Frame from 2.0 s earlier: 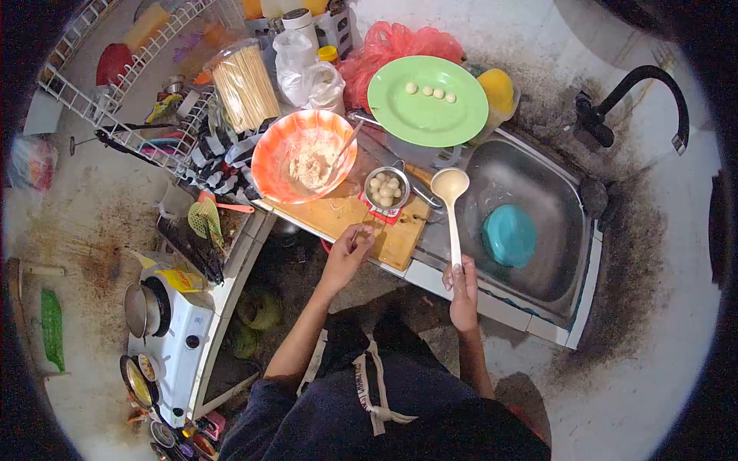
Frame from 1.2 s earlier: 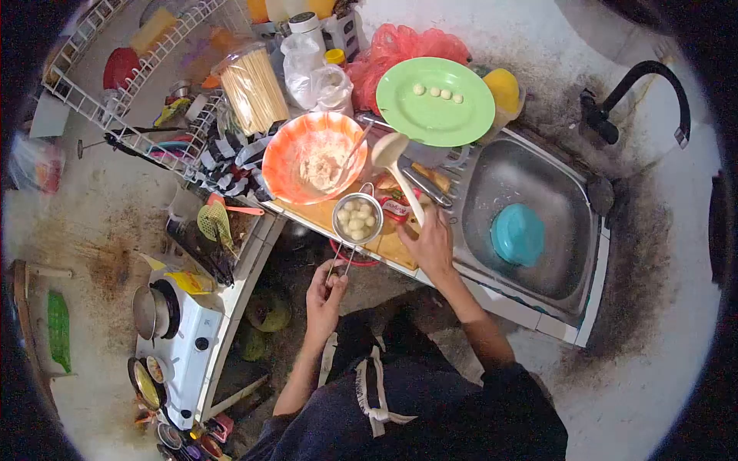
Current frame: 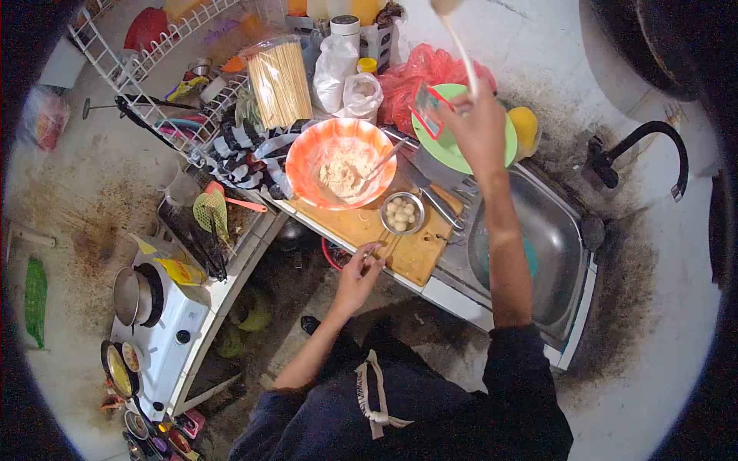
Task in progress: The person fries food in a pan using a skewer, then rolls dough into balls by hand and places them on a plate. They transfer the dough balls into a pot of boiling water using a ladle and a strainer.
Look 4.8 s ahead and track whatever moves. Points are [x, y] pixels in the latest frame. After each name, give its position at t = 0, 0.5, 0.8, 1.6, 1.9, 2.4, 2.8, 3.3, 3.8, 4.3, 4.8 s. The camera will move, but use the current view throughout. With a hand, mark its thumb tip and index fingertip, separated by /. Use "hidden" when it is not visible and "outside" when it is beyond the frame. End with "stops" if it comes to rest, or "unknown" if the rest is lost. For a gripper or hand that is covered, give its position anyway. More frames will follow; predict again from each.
cream plastic ladle: [457, 40] [399, 67] [437, 193] [435, 237] [432, 233] [426, 230] [417, 246] stops
small metal strainer with cooked balls: [402, 213] [406, 208] [410, 207] [421, 201] [421, 201] [421, 201] [421, 201] [421, 201] [421, 201] hidden hidden
small red packet: [431, 109] [391, 127] [391, 127] [391, 127] [391, 127] [391, 127] [391, 127] [391, 127] [391, 127] hidden hidden
green plate: [461, 129] [461, 129] [461, 129] [461, 129] [461, 129] [461, 129] [461, 129] [464, 129] [471, 133] [395, 171] [171, 347]
dough ball: [450, 114] [450, 114] [450, 114] [450, 114] [450, 114] [450, 114] [450, 114] [436, 121] [415, 130] [385, 144] [123, 305]
dough ball: [465, 120] [465, 120] [465, 120] [465, 120] [465, 120] [465, 120] [465, 120] hidden hidden hidden [166, 339]
dough ball: [474, 124] [474, 124] [474, 124] [474, 124] [474, 124] [474, 124] [474, 124] hidden hidden hidden [171, 335]
dough ball: [484, 130] [484, 130] [484, 130] [484, 130] [484, 130] [484, 130] [484, 130] hidden hidden hidden [179, 340]
left hand: [381, 263]/[378, 246] [390, 261]/[385, 243] [385, 253]/[378, 232] [369, 261]/[368, 259] [404, 276]/[398, 264] [395, 266]/[396, 253] [382, 251]/[371, 235] [457, 158]/[438, 140] [461, 163]/[444, 139] [360, 234]/[334, 200] [178, 386]/[169, 372]
right hand: [442, 106]/[465, 89] [424, 98]/[435, 105] [468, 238]/[465, 244] [434, 283]/[439, 272] [429, 280]/[435, 262] [423, 273]/[429, 253] [498, 154]/[502, 138] [469, 129]/[452, 111] [472, 130]/[462, 116] [388, 150]/[375, 137] [111, 319]/[110, 309]

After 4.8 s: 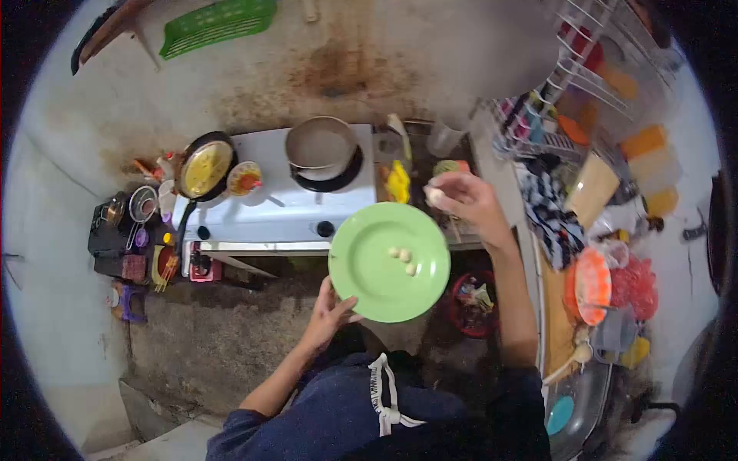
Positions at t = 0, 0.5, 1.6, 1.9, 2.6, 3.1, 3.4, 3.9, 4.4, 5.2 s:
green plate: [389, 262] [281, 222] [291, 224] [287, 221] [294, 220] [293, 218] [295, 219] [298, 228] [375, 231] [637, 333]
dough ball: [435, 196] [335, 139] hidden hidden hidden hidden hidden hidden hidden hidden
dough ball: [393, 251] [283, 212] [304, 141] hidden hidden hidden hidden hidden hidden hidden
dough ball: [405, 255] [293, 213] [302, 217] [297, 213] [318, 152] hidden hidden hidden hidden hidden
dough ball: [411, 269] [299, 224] [310, 225] [305, 220] [312, 221] [310, 216] [306, 203] hidden hidden hidden
left hand: [356, 300]/[348, 273] [259, 259]/[253, 243] [272, 261]/[265, 248] [270, 257]/[262, 244] [276, 255]/[269, 241] [275, 253]/[267, 239] [276, 254]/[268, 240] [276, 263]/[269, 248] [333, 249]/[334, 229] [632, 326]/[635, 313]
right hand: [436, 199]/[433, 185] [333, 140]/[335, 134] [304, 142]/[303, 137] [293, 177]/[292, 170] [317, 151]/[315, 147] [308, 219]/[302, 206] [307, 203]/[304, 199] [306, 148]/[305, 141] [422, 266]/[431, 256] [632, 367]/[634, 361]

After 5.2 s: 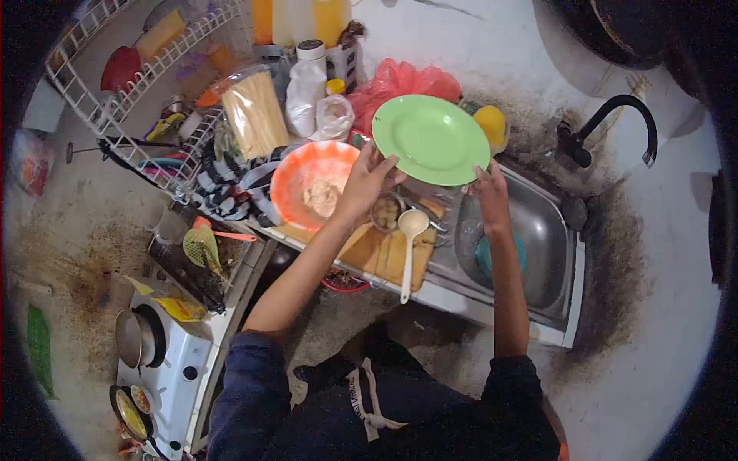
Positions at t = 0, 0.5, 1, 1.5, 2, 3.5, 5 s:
left hand: [395, 155]/[390, 136] [419, 153]/[400, 134] [419, 154]/[393, 142] [413, 234]/[416, 219] [352, 246]/[360, 234] [167, 459]/[164, 440] [183, 446]/[192, 447]
right hand: [478, 168]/[479, 154] [488, 162]/[482, 152] [473, 158]/[472, 149] [488, 177]/[498, 166] [351, 248]/[375, 206] outside/[165, 457] [163, 438]/[164, 439]

